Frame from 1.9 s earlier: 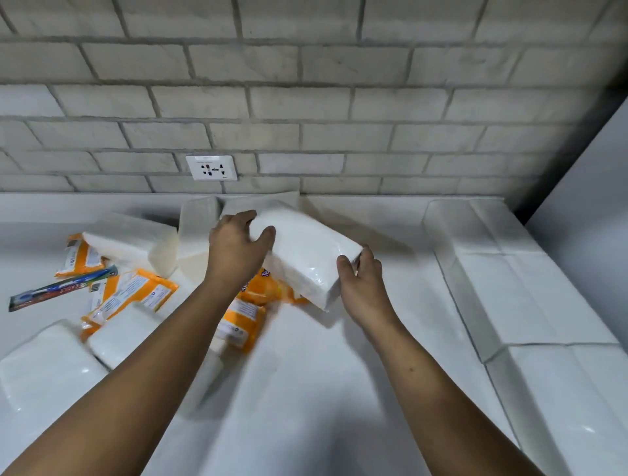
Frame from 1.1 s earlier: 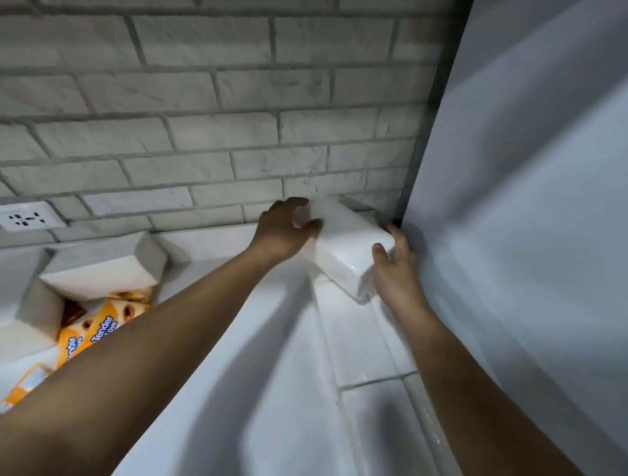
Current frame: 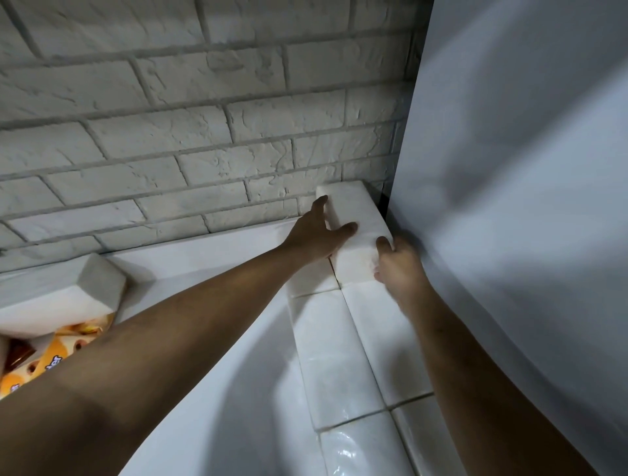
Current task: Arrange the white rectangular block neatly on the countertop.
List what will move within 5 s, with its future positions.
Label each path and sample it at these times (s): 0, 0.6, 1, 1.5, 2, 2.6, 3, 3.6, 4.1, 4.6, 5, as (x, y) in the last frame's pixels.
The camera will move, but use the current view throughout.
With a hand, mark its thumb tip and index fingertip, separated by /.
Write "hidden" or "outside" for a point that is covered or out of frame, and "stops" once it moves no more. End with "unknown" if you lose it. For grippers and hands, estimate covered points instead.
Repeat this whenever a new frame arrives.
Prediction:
white wrapped rectangular block: (59, 295) (59, 295) (59, 295) (59, 295) (59, 295) (33, 298) (40, 298) (43, 276) (125, 289) (270, 296) (368, 334)
left hand: (361, 223)/(326, 194) (359, 222)/(329, 198) (360, 216)/(323, 196) (238, 234)/(215, 213) (15, 292)/outside outside outside outside (70, 266)/(59, 226) (234, 255)/(203, 206) (355, 322)/(339, 249)
right hand: (380, 237)/(380, 243) (381, 231)/(381, 229) (382, 229)/(387, 221) (305, 232)/(320, 203) (97, 276)/(127, 238) (37, 293)/(84, 265) (56, 284)/(96, 277) (84, 277)/(87, 271) (162, 298)/(191, 270) (316, 289)/(345, 270) (421, 322)/(440, 332)

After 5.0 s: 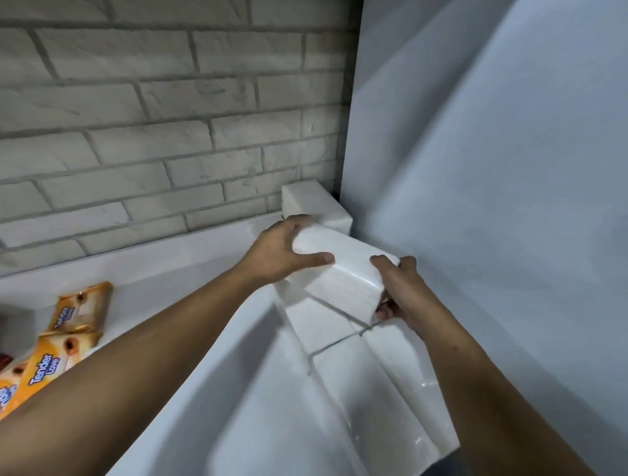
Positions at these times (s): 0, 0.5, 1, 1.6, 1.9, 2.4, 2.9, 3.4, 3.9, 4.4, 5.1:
white wrapped rectangular block: (341, 270) (361, 281) (357, 272) (359, 270) stops
left hand: (332, 258)/(313, 217) (340, 289)/(329, 236) (342, 263)/(333, 253) (349, 260)/(336, 251) (346, 261)/(341, 255) (296, 244)/(274, 232) (129, 293)/(113, 268) outside outside outside outside
right hand: (374, 257)/(387, 267) (393, 276)/(405, 293) (379, 268)/(380, 260) (379, 262)/(379, 254) (377, 263)/(378, 257) (356, 249)/(372, 227) (184, 272)/(198, 241) outside outside outside outside

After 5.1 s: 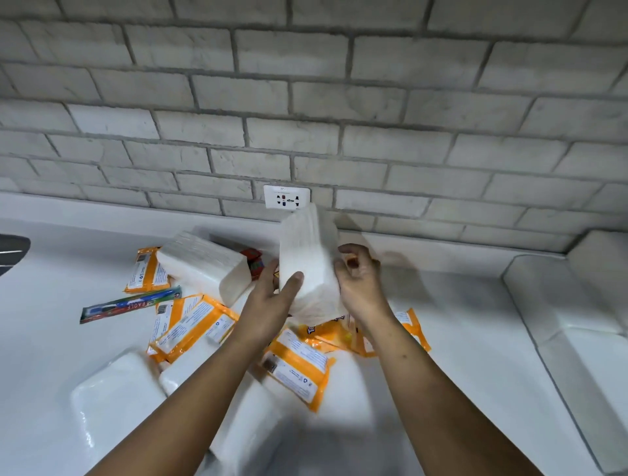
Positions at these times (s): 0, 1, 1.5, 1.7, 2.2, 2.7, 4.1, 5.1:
white wrapped rectangular block: (311, 263) outside outside outside outside outside outside outside
left hand: (300, 273)/(292, 256) outside outside outside outside outside outside (226, 373)/(202, 347)
right hand: (332, 259)/(336, 250) outside outside outside outside outside outside (269, 361)/(281, 327)

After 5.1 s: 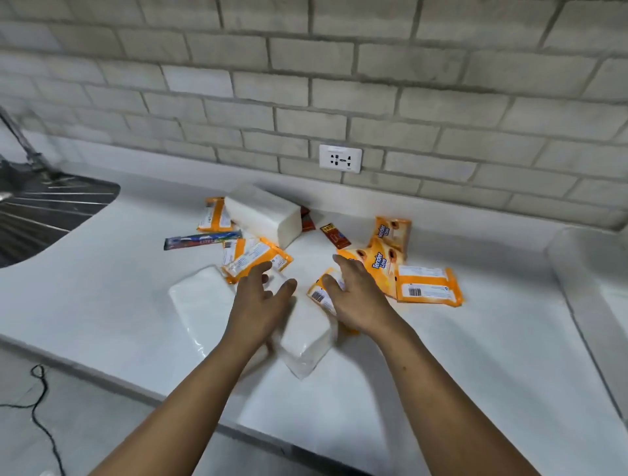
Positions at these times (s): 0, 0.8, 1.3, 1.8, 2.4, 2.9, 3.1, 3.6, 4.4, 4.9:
white wrapped rectangular block: (301, 329) (294, 314) (308, 294) (369, 262) (550, 258) outside outside outside outside outside
left hand: (292, 278)/(271, 260) (275, 293)/(261, 286) (300, 282)/(275, 257) (368, 247)/(357, 231) (587, 242)/(535, 219) outside/(610, 229) outside/(619, 233) outside/(609, 228) outside/(604, 238) outside/(616, 242)
right hand: (325, 275)/(334, 254) (291, 296)/(304, 292) (320, 278)/(323, 273) (391, 251)/(386, 244) (597, 247)/(587, 235) outside outside outside outside outside

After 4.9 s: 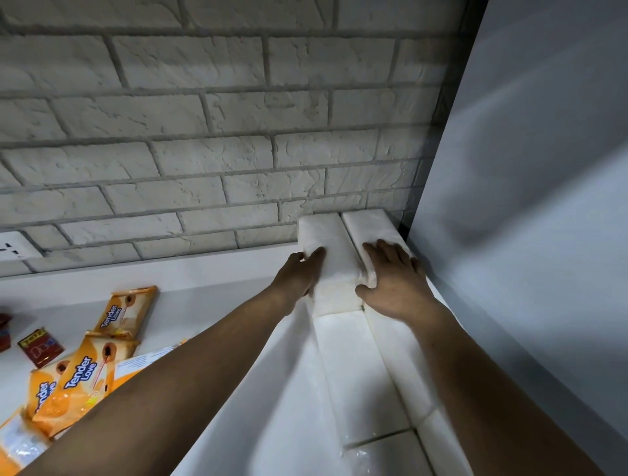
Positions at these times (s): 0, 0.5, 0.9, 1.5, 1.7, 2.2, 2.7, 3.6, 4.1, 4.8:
white wrapped rectangular block: outside outside outside outside outside outside outside outside (233, 435) (360, 396)
left hand: (323, 244)/(317, 259) (258, 251)/(239, 247) (90, 314)/(76, 296) outside outside outside outside outside (234, 398)/(216, 345) (352, 357)/(331, 335)
right hand: (358, 285)/(369, 242) (304, 279)/(317, 228) (146, 327)/(163, 269) outside outside outside outside outside (261, 388)/(265, 346) (376, 362)/(388, 362)

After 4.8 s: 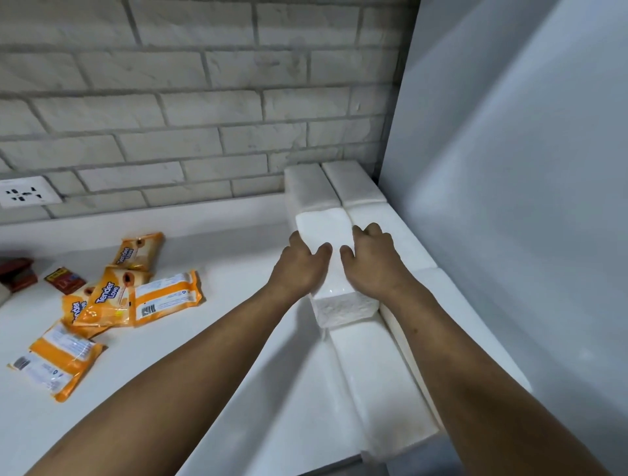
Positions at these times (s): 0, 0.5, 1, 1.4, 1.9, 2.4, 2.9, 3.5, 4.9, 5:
white wrapped rectangular block: (335, 265) (340, 257) (342, 257) (340, 259) (336, 250) stops
white wrapped rectangular block: outside outside outside outside outside outside outside outside (228, 297) (267, 316)
left hand: (329, 243)/(315, 242) (335, 235)/(307, 230) (336, 235)/(306, 232) (335, 236)/(307, 238) (213, 230)/(191, 217) outside outside outside (161, 324)/(131, 290) (217, 347)/(178, 302)
right hand: (346, 247)/(356, 251) (358, 251)/(369, 224) (360, 250)/(369, 224) (354, 235)/(368, 208) (233, 230)/(249, 203) (25, 267)/(54, 244) outside outside (198, 327)/(199, 318) (262, 345)/(256, 354)

